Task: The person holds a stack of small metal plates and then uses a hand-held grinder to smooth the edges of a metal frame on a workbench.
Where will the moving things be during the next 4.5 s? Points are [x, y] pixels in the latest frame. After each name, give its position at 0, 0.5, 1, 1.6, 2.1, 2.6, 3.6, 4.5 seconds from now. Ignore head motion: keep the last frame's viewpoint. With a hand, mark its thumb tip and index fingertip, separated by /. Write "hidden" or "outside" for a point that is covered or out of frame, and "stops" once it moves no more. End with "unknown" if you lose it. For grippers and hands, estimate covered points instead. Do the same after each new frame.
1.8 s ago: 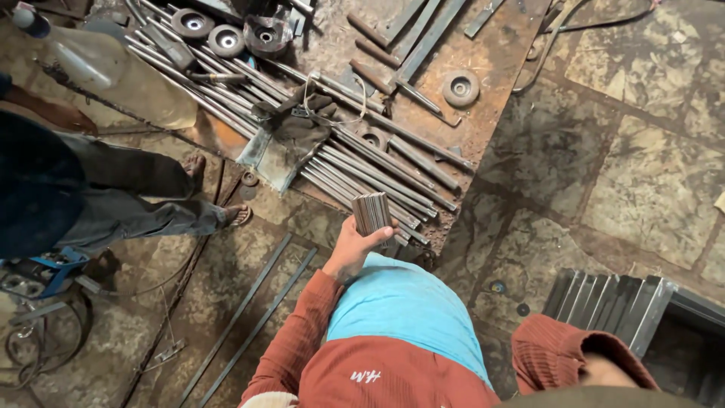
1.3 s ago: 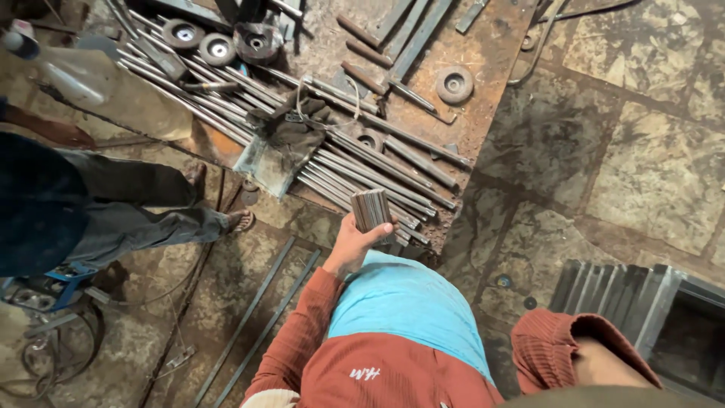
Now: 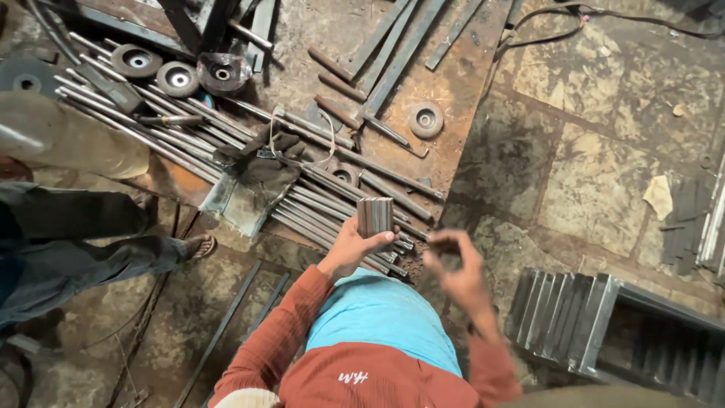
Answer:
stack of small metal plates: [375, 216] [393, 198] [399, 195] [403, 201] [413, 204] [417, 180] [396, 188] [394, 200]
single flat metal strip: hidden hidden hidden [424, 207] [429, 199] [433, 192] [445, 193] [422, 206]
left hand: [390, 237]/[390, 222] [403, 219]/[407, 204] [405, 215]/[410, 202] [416, 218]/[416, 207] [422, 223]/[419, 214] [420, 199]/[419, 193] [411, 206]/[406, 195] [410, 220]/[406, 204]
right hand: [424, 256]/[434, 237] [402, 202]/[407, 193] [408, 200]/[414, 193] [423, 205]/[425, 196] [425, 205]/[430, 196] [443, 187]/[444, 185] [466, 179]/[461, 174] [432, 194]/[426, 189]

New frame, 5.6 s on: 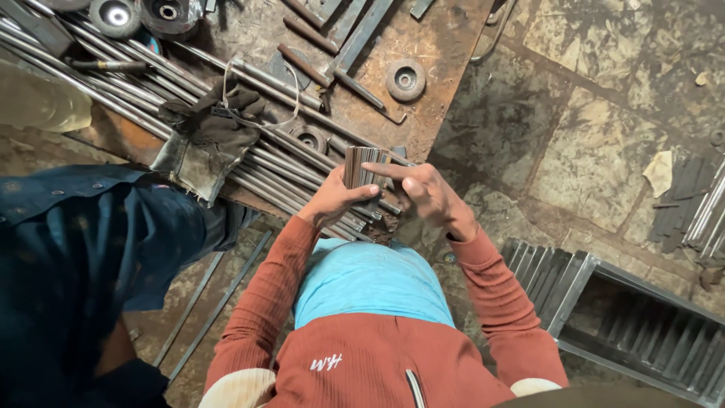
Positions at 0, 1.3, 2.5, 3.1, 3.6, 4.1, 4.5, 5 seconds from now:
stack of small metal plates: [365, 168] [402, 133] [388, 122] [388, 121] [384, 121] [380, 102] [370, 101] hidden
left hand: [375, 189]/[376, 172] [404, 152]/[406, 136] [391, 138]/[398, 119] [394, 136]/[397, 122] [398, 134]/[397, 124] [383, 117]/[376, 104] [369, 110]/[355, 100] [394, 100]/[361, 41]
right hand: [409, 179]/[372, 167] [382, 134]/[379, 123] [383, 131]/[386, 108] [385, 128]/[388, 107] [394, 159]/[416, 139] [424, 272]/[439, 266] [474, 287]/[486, 278] [515, 326]/[522, 328]

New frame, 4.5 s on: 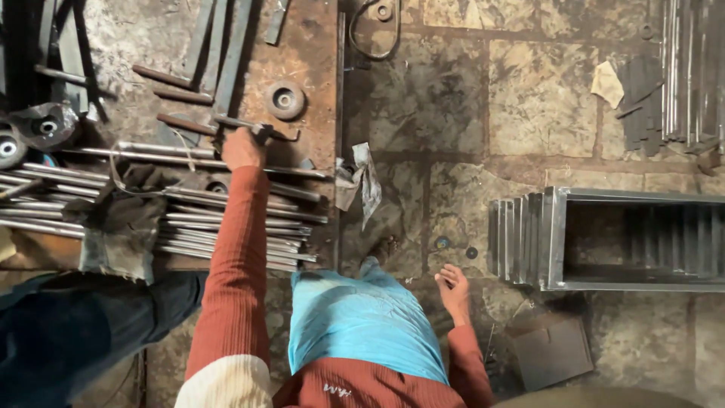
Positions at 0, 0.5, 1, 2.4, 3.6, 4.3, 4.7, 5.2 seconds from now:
stack of small metal plates: [261, 134] hidden hidden hidden [303, 114] [275, 125] [274, 126] [272, 113]
left hand: [268, 142]/[251, 137] [278, 124]/[218, 86] [434, 93]/[427, 80] outside [458, 109]/[445, 113] [265, 148]/[250, 134] [277, 151]/[268, 134] [276, 132]/[258, 121]
right hand: [431, 265]/[441, 253] [483, 289]/[492, 288] [535, 207]/[551, 205] outside [542, 26]/[530, 23] [446, 19]/[440, 17] [426, 8]/[421, 4] [480, 89]/[477, 86]

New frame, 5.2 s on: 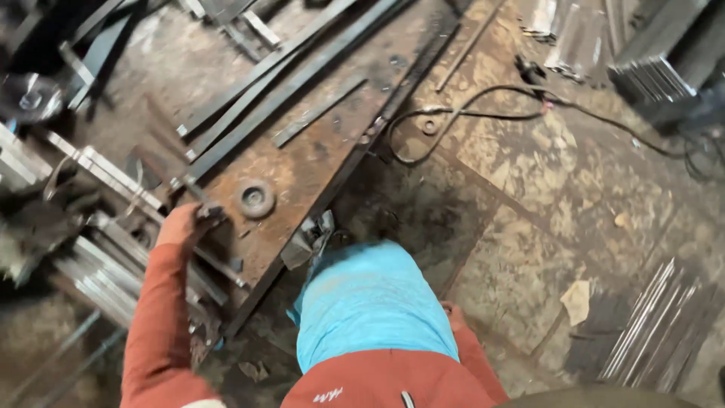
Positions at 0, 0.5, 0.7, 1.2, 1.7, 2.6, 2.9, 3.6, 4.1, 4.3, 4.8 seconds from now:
stack of small metal plates: [211, 214] [481, 226] [614, 296] outside outside outside outside outside outside outside outside
single flat metal strip: hidden hidden hidden hidden [690, 317] outside outside outside outside outside outside
left hand: [218, 218]/[209, 199] [474, 234]/[469, 223] [596, 298]/[586, 297] [721, 333]/[715, 327] outside outside outside outside outside outside outside
right hand: [419, 292]/[422, 283] [492, 273]/[494, 261] [575, 303]/[577, 304] [698, 349]/[689, 349] outside outside outside outside outside outside outside

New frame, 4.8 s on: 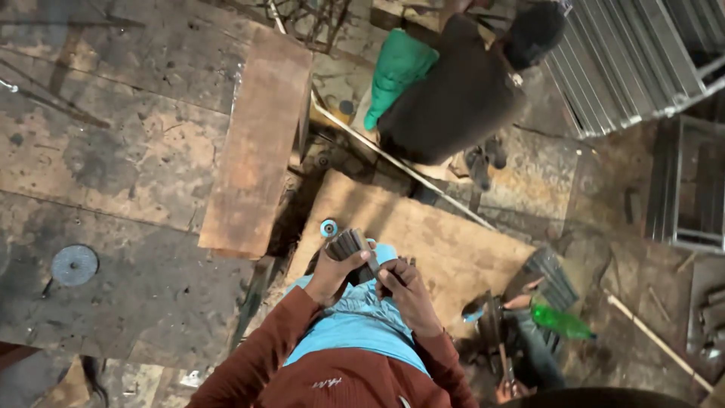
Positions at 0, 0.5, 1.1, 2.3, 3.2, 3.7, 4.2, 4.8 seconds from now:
stack of small metal plates: [350, 254] [390, 164] [363, 70] outside [93, 58] stops
single flat metal strip: [369, 252] hidden hidden hidden hidden [95, 74] stops
left hand: [366, 254]/[364, 242] [406, 155]/[401, 155] [380, 63]/[376, 61] outside [87, 58]/[84, 64] [88, 22]/[79, 39] outside/[76, 3] outside
right hand: [382, 272]/[378, 277] [422, 172]/[423, 167] [368, 41]/[357, 36] outside outside outside outside outside

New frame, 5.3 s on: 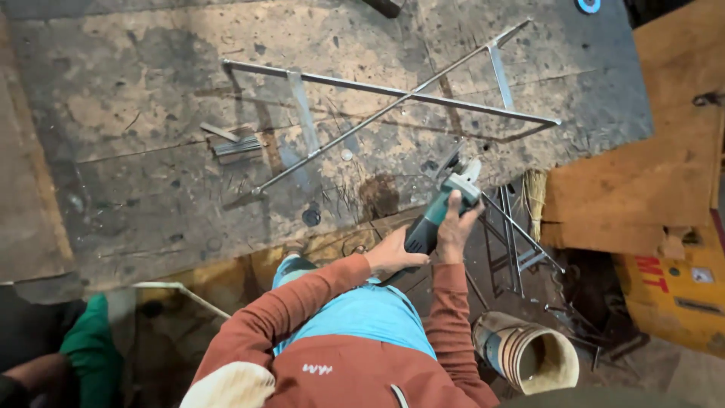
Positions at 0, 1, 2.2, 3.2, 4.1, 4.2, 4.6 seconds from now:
single flat metal strip: [220, 133] [223, 132] [332, 129] [326, 135] stops
teal angle grinder with blue disc: [443, 209] [440, 216] [388, 209] [384, 206] [388, 212] stops
left hand: [430, 260]/[426, 237] [227, 134]/[227, 122] [317, 135]/[324, 131] [312, 141]/[315, 138] [313, 149]/[310, 136] [310, 152]/[309, 138] [306, 152]/[303, 144]
right hand: [456, 190]/[473, 186] [418, 222]/[435, 203] [373, 229]/[388, 204] [368, 233]/[376, 209] [372, 239]/[388, 209] [370, 239]/[382, 212] [373, 241]/[388, 211]

